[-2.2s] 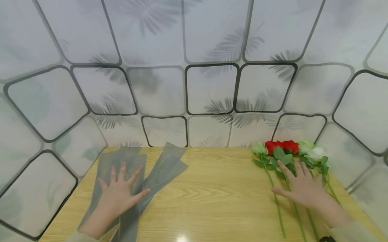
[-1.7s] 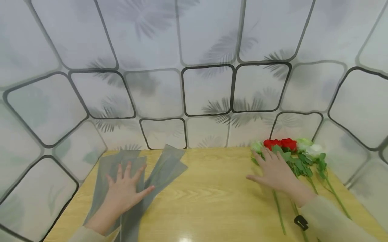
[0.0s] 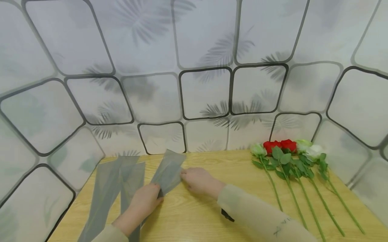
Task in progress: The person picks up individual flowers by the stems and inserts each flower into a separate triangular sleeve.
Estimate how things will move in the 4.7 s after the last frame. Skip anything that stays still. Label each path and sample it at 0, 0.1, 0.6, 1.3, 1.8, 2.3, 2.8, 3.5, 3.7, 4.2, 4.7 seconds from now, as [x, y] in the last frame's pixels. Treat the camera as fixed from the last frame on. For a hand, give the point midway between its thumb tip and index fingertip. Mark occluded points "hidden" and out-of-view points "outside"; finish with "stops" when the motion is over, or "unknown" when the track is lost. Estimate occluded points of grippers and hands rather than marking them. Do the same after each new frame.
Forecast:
translucent gray flower sleeve: [167, 183] [167, 183] [167, 181] [175, 179] [182, 179] [190, 181] [202, 175] [207, 171] [210, 177] [207, 187] [208, 195]
left hand: [161, 197] [161, 198] [159, 193] [165, 186] [177, 183] [193, 181] [196, 177] [202, 172] [207, 181] [210, 174] [213, 179]
right hand: [185, 181] [186, 182] [190, 181] [197, 170] [207, 166] [212, 170] [213, 170] [219, 167] [218, 168] [217, 173] [216, 177]

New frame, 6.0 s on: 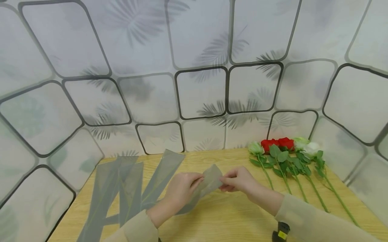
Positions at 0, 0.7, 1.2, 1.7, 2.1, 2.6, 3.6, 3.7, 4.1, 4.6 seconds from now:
pale green rose: [267, 175] [267, 175] [267, 175] [267, 175] [267, 175] [267, 175] [266, 174] [266, 174] [259, 167] [249, 148]
right hand: [219, 181] [223, 185] [244, 176] [262, 167] [267, 167] [264, 169] [262, 168] [260, 165] [252, 156] [243, 139]

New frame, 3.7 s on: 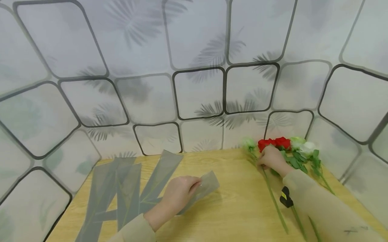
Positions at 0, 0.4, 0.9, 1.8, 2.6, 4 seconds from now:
pale green rose: [264, 173] [257, 166] [247, 148] [246, 128] [227, 146] [209, 174]
right hand: [258, 165] [249, 156] [241, 138] [247, 118] [230, 134] [210, 171]

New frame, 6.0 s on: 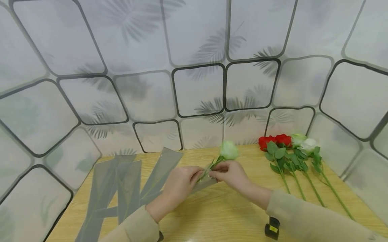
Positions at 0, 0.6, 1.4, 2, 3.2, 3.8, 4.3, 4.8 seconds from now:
translucent gray flower sleeve: [196, 187] [194, 184] [194, 184] [195, 187] [196, 188] [196, 188] [196, 184] [197, 177]
pale green rose: [207, 172] [211, 174] [212, 175] [205, 177] [202, 180] [202, 180] [202, 177] [203, 172]
left hand: [203, 172] [199, 168] [201, 168] [203, 170] [205, 170] [206, 169] [204, 167] [207, 159]
right hand: [210, 173] [230, 163] [237, 155] [230, 160] [215, 169] [210, 173] [219, 166] [209, 172]

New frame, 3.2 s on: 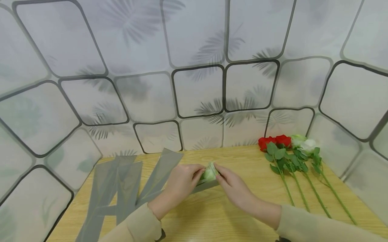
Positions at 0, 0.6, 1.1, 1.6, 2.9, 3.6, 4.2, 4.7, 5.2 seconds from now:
translucent gray flower sleeve: [195, 188] [196, 188] [195, 185] [196, 177] [184, 185] [186, 185] [192, 187] [191, 190] [197, 197]
pale green rose: [201, 180] [201, 180] [201, 177] [201, 171] [198, 175] [202, 170] [207, 163] [198, 168] [195, 176]
left hand: [205, 170] [205, 170] [204, 167] [207, 159] [188, 164] [183, 184] [190, 187] [190, 184] [194, 191]
right hand: [214, 169] [209, 173] [218, 166] [208, 173] [212, 174] [221, 164] [218, 157] [204, 176] [202, 177]

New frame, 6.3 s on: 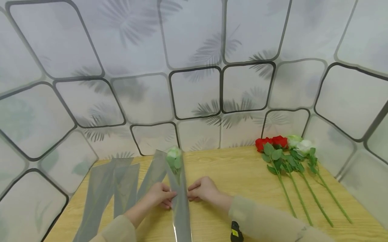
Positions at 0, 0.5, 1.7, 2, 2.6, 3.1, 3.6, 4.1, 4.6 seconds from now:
translucent gray flower sleeve: [150, 180] [150, 180] [153, 178] [155, 178] [155, 177] [153, 178] [146, 179] [136, 176] [140, 179]
left hand: [175, 197] [172, 195] [162, 184] [159, 182] [155, 190] [154, 192] [149, 184] [134, 172] [145, 163]
right hand: [187, 193] [185, 192] [179, 185] [174, 184] [169, 187] [166, 194] [167, 196] [166, 196] [167, 190]

